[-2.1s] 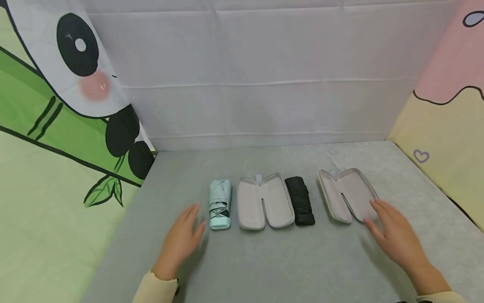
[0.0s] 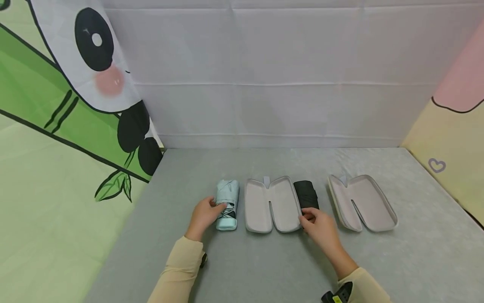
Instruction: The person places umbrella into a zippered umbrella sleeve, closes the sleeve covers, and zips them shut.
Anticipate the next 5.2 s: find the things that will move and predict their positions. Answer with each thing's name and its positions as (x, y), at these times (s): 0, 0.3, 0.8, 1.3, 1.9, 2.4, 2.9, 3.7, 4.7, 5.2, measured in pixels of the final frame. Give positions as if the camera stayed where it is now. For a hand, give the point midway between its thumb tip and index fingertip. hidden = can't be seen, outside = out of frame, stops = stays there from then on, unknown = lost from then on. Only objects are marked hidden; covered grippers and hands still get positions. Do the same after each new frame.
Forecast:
light blue folded umbrella: (227, 205) (227, 205) (229, 204) (228, 205) (227, 204) (223, 202) (223, 199) (224, 194) (228, 189) (230, 188)
left hand: (213, 200) (216, 201) (217, 202) (216, 203) (214, 202) (210, 200) (209, 198) (211, 193) (215, 187) (217, 186)

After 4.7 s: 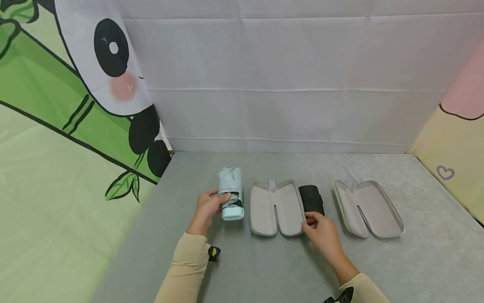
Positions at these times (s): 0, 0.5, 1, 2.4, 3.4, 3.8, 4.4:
light blue folded umbrella: (231, 194) (234, 193) (237, 193) (250, 195) (257, 200) (257, 203) (258, 208)
left hand: (219, 191) (221, 191) (223, 191) (237, 192) (244, 198) (243, 200) (246, 204)

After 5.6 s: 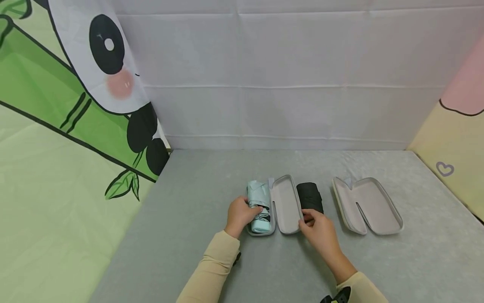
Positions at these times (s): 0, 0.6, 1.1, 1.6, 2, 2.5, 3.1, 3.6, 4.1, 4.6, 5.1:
pale green zippered umbrella case: (275, 206) (275, 206) (275, 206) (274, 206) (273, 206) (272, 205) (270, 206) (268, 205) (265, 205) stops
left hand: (249, 205) (248, 204) (248, 205) (240, 198) stops
right hand: (294, 216) (294, 215) (294, 215) (293, 214) (292, 212) (288, 211) (281, 210) (276, 209) (269, 209) (263, 210) (258, 212)

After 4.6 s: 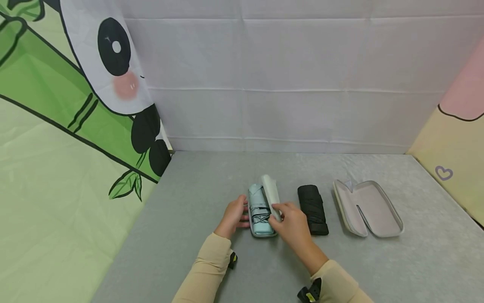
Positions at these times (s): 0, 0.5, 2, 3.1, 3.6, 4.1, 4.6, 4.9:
right hand: (265, 210) (260, 212) (250, 223) (247, 225) (247, 225) (269, 202) stops

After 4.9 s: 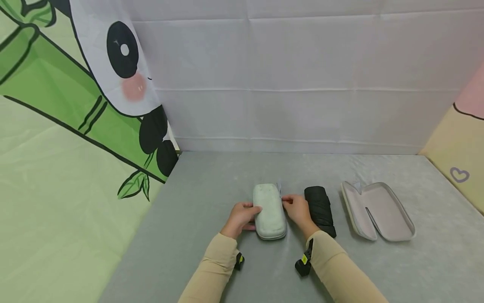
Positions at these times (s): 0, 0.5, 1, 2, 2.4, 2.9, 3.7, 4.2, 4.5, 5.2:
right hand: (276, 200) (276, 200) (276, 202) (278, 204) (278, 206) (279, 208) (279, 212) (279, 215) (279, 215) (280, 220)

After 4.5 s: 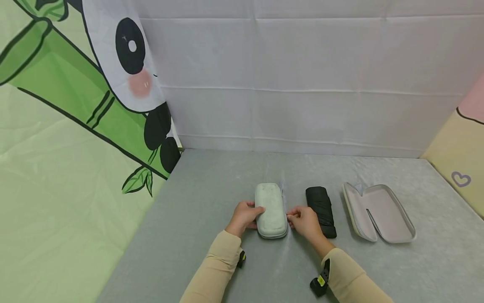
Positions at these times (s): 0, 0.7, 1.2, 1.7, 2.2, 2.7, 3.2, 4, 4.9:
pale green zippered umbrella case: (271, 210) (270, 211) (270, 210) (270, 210) (271, 210) (272, 211) (268, 217) (256, 239) (257, 232)
left hand: (253, 206) (253, 206) (254, 206) (254, 206) (254, 206) (256, 183) (253, 193) (251, 233) (256, 228)
right hand: (280, 216) (281, 221) (281, 225) (282, 228) (282, 231) (283, 232) (283, 231) (279, 228) (280, 221)

